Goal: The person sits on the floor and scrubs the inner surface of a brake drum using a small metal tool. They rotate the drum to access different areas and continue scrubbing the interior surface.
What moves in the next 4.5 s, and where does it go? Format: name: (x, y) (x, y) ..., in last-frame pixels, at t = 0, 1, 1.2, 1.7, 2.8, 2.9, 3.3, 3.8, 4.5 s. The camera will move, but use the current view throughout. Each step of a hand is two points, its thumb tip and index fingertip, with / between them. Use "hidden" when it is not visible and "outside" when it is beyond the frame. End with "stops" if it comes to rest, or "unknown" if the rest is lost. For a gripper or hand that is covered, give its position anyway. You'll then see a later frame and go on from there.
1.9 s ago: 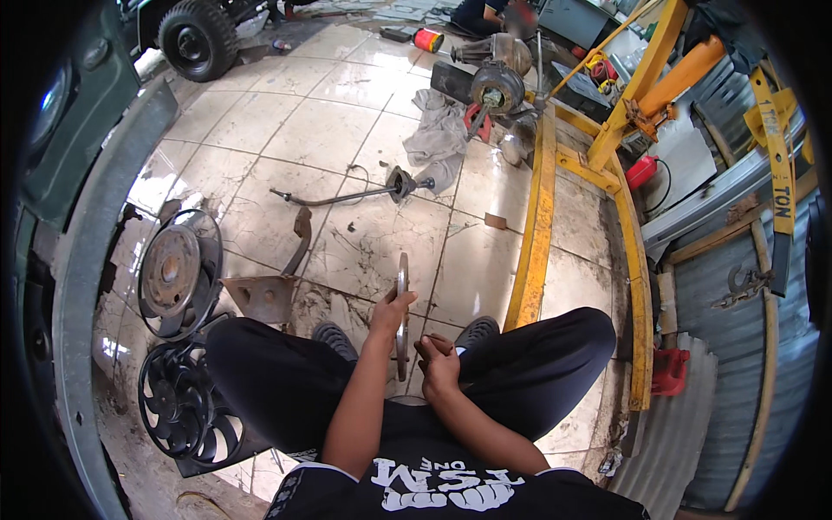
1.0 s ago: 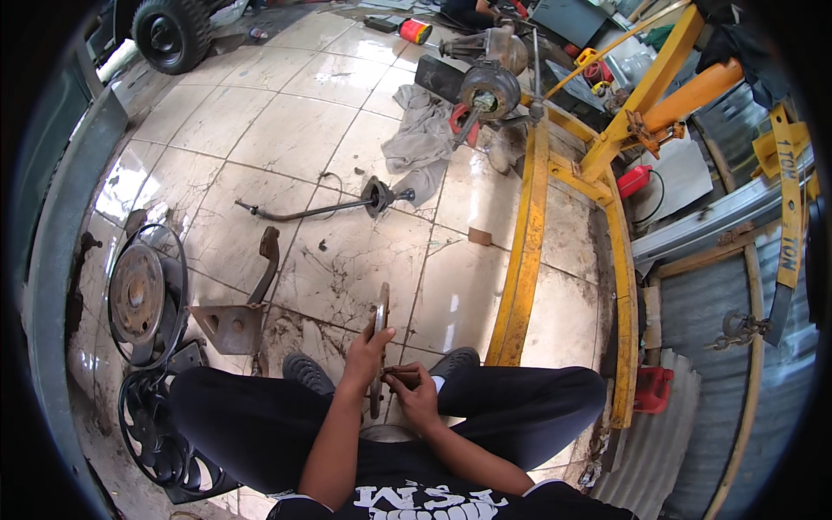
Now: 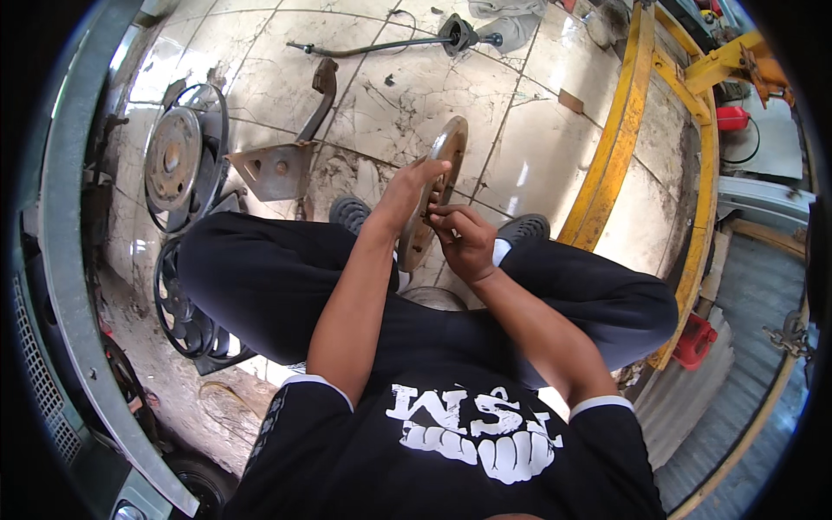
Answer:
folded brown sandpaper strip: (441, 217) (441, 214) (449, 210) (448, 213) (444, 216) (444, 218) (462, 207) (465, 198) (457, 223)
left hand: (444, 164)/(445, 177) (432, 163)/(439, 172) (432, 164)/(438, 174) (437, 162)/(442, 173) (429, 169)/(434, 179) (430, 172)/(437, 182) (418, 168)/(431, 172) (421, 161)/(432, 168) (437, 161)/(442, 170)
right hand: (432, 223)/(439, 224) (430, 216)/(441, 219) (431, 210)/(439, 213) (433, 213)/(441, 217) (427, 218)/(437, 217) (432, 214)/(436, 215) (463, 201)/(461, 190) (465, 197)/(460, 186) (443, 215)/(448, 212)

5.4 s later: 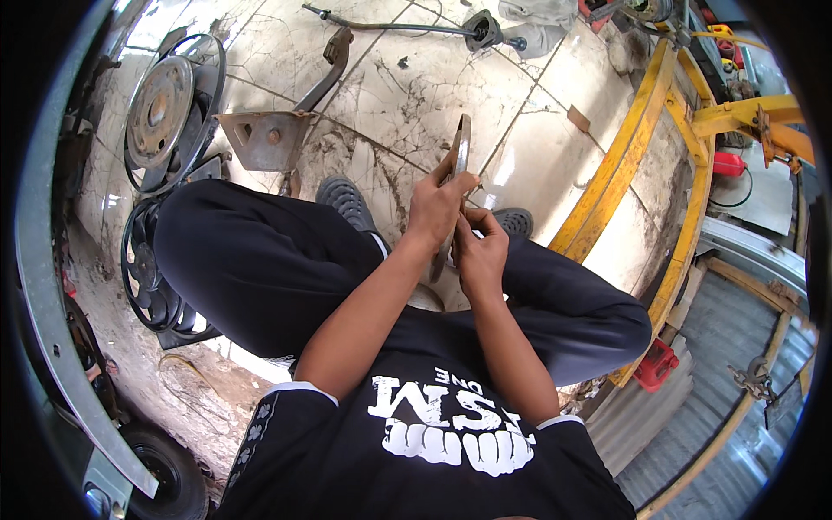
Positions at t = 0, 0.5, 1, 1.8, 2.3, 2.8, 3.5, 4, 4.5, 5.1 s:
folded brown sandpaper strip: (465, 224) (493, 231) (518, 251) (489, 253) (462, 244) (453, 249) (448, 246) (446, 238) (446, 231) (452, 225)
left hand: (470, 176)/(466, 166) (454, 165)/(455, 171) (460, 165)/(458, 175) (461, 166)/(456, 173) (461, 165)/(455, 171) (462, 166)/(455, 174) (459, 172)/(456, 180) (455, 161)/(454, 172) (454, 163)/(454, 172) (466, 164)/(464, 171)
right hand: (458, 212)/(456, 217) (508, 209)/(489, 202) (542, 223)/(499, 211) (496, 221)/(492, 219) (462, 220)/(454, 224) (448, 217)/(448, 216) (445, 215)/(445, 222) (441, 209)/(442, 215) (444, 200)/(441, 205) (453, 197)/(452, 204)

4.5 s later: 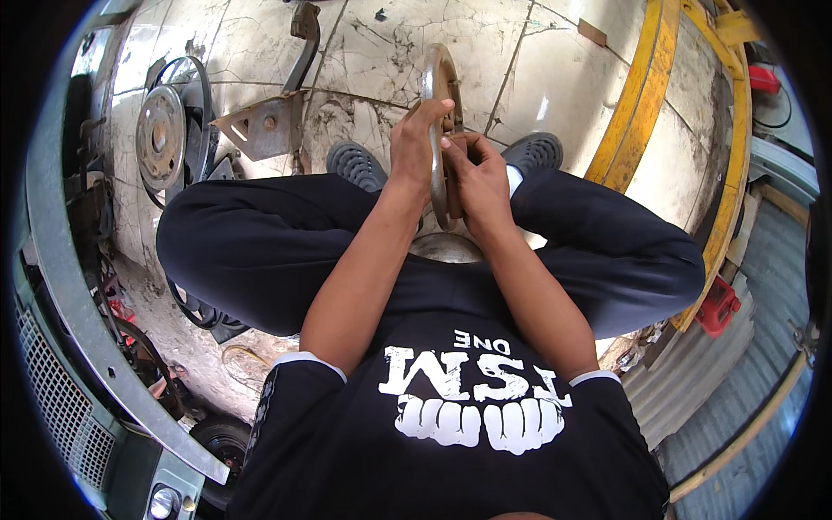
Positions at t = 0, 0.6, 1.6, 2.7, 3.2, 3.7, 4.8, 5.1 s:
rusty round metal brake plate: (443, 135) (449, 135) (482, 106) (455, 149) (451, 138) (458, 133) (466, 139) (455, 145)
folded brown sandpaper strip: (454, 175) (462, 168) (600, 230) (491, 187) (478, 191) (482, 182) (484, 195) (470, 188)
left hand: (441, 100)/(449, 110) (454, 98)/(459, 106) (495, 79)/(485, 71) (461, 108)/(458, 124) (439, 81)/(452, 108) (463, 90)/(460, 96) (486, 93)/(473, 87) (462, 110)/(457, 105)
right hand: (443, 143)/(444, 148) (454, 137)/(457, 144) (623, 191)/(609, 169) (495, 159)/(493, 160) (468, 170)/(467, 166) (475, 153)/(470, 151) (484, 166)/(479, 161) (463, 159)/(454, 157)

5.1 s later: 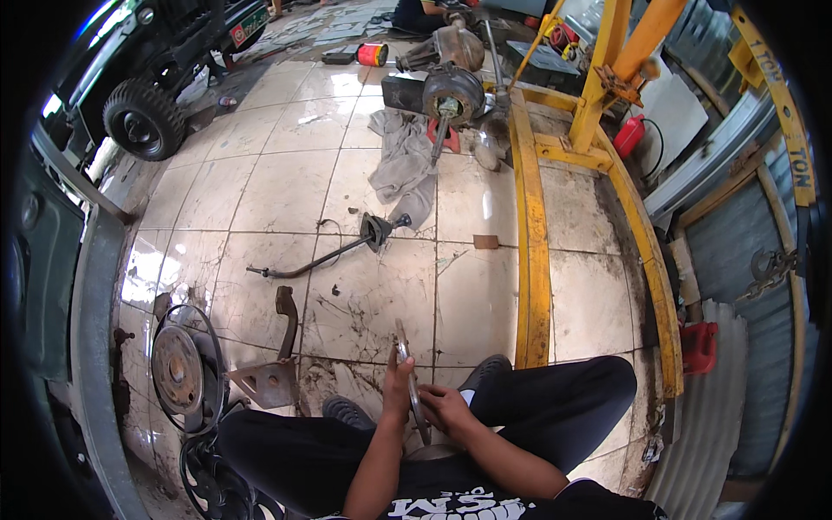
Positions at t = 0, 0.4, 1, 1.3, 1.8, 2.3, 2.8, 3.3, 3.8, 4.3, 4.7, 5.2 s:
left hand: (406, 359)/(405, 352) (399, 354)/(406, 357) (407, 349)/(406, 345) (417, 351)/(411, 344) (404, 350)/(408, 351) (401, 350)/(408, 356) (404, 357)/(408, 351) (394, 359)/(404, 367) (400, 365)/(404, 360) (383, 358)/(401, 367) (375, 358)/(397, 365) (375, 360)/(395, 365)

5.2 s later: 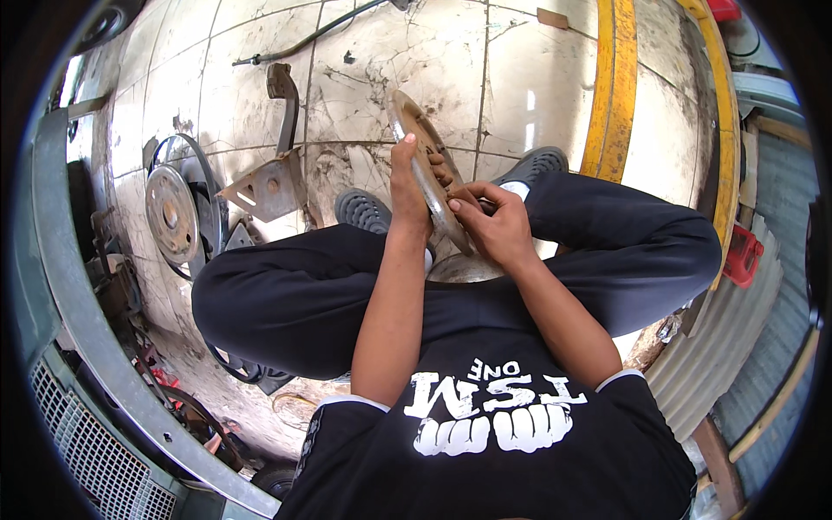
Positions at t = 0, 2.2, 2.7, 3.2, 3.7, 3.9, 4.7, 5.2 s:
rusty round metal brake plate: (433, 173) (440, 173) (426, 184) (429, 189) (426, 184) (429, 184) (425, 181) (420, 179)
folded brown sandpaper strip: (471, 207) (470, 226) (494, 235) (477, 222) (461, 227) (462, 227) (453, 213) (465, 231)
left hand: (403, 136)/(430, 144) (429, 137)/(444, 149) (415, 168)/(423, 165) (420, 187)/(429, 180) (414, 179)/(424, 174) (422, 180)/(431, 173) (418, 167)/(428, 167) (417, 163)/(427, 165)
right hand: (454, 204)/(456, 193) (467, 193)/(467, 200) (483, 209)/(482, 201) (473, 219)/(473, 217) (452, 232)/(456, 222) (454, 231)/(456, 225) (446, 218)/(446, 214) (451, 206)/(446, 208)

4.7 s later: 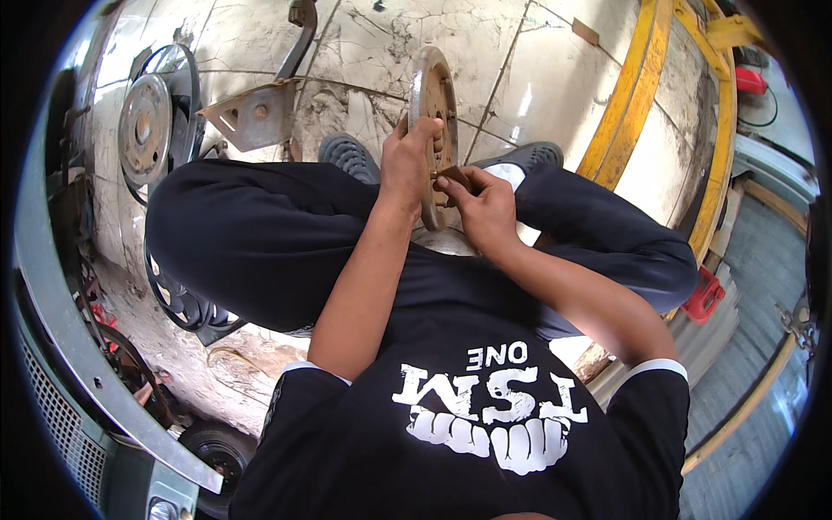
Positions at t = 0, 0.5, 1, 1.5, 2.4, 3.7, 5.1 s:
folded brown sandpaper strip: (452, 178) (461, 198) (462, 193) (450, 185) (448, 178) (449, 172) (624, 193)
left hand: (434, 121)/(440, 125) (434, 117)/(439, 123) (442, 116)/(444, 120) (438, 120)/(440, 123) (435, 122)/(437, 123) (428, 121)/(435, 123) (461, 113)/(458, 111)
right hand: (444, 181)/(443, 178) (454, 170)/(446, 171) (457, 172)/(452, 171) (448, 192)/(447, 183) (452, 182)/(449, 173) (450, 176)/(445, 174) (660, 167)/(642, 145)

